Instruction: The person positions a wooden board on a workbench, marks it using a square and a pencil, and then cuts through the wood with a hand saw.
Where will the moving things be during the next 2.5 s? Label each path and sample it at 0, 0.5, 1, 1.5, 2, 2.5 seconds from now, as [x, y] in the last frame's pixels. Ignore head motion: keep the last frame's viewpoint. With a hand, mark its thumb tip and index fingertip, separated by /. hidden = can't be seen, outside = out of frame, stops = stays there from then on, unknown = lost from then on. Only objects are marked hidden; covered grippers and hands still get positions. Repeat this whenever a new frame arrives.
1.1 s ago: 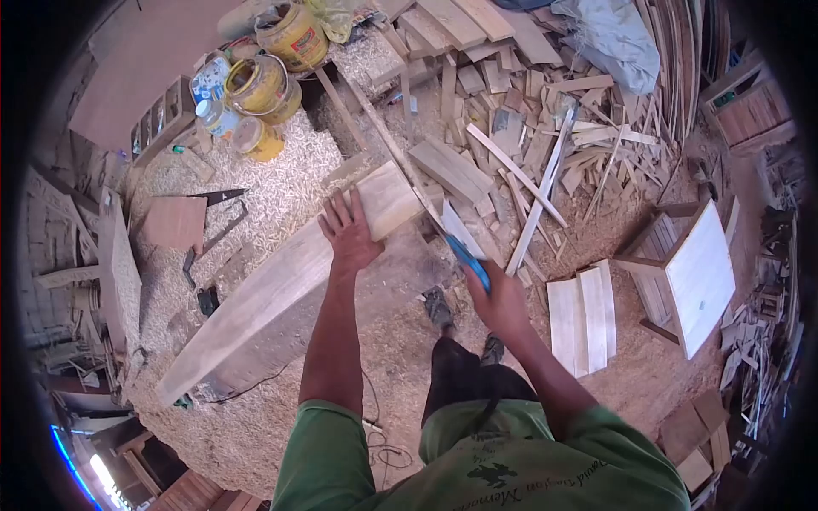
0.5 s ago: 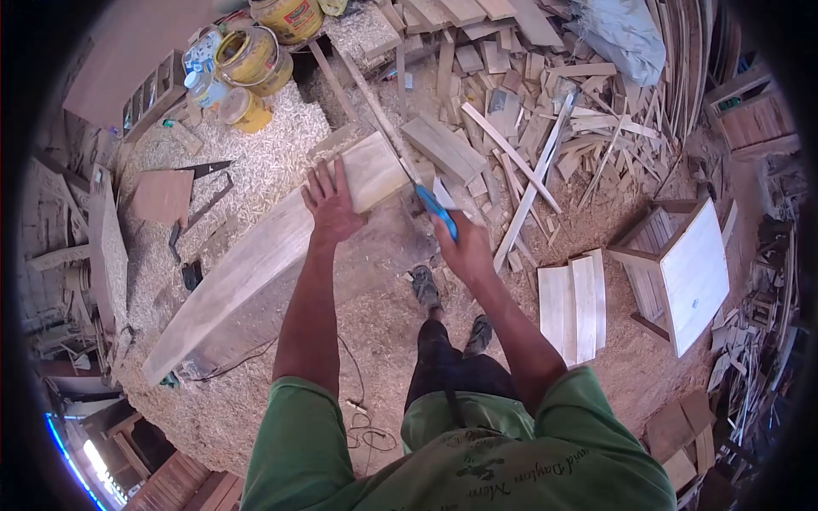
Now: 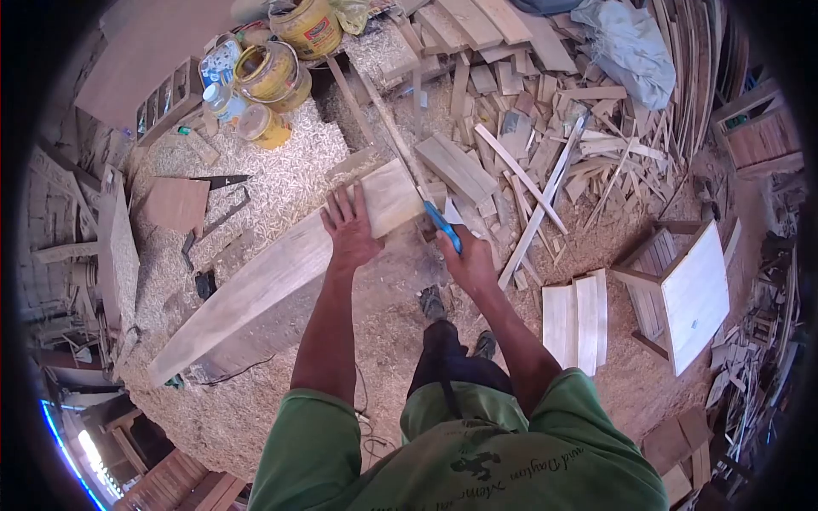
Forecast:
hand saw with blue handle: [428, 207] [430, 210] [429, 207] [438, 214] [442, 224] [454, 243]
right hand: [448, 241]/[454, 237] [451, 250]/[457, 243] [452, 245]/[457, 239] [456, 248]/[460, 245] [457, 253]/[460, 256] [479, 326]/[479, 312]

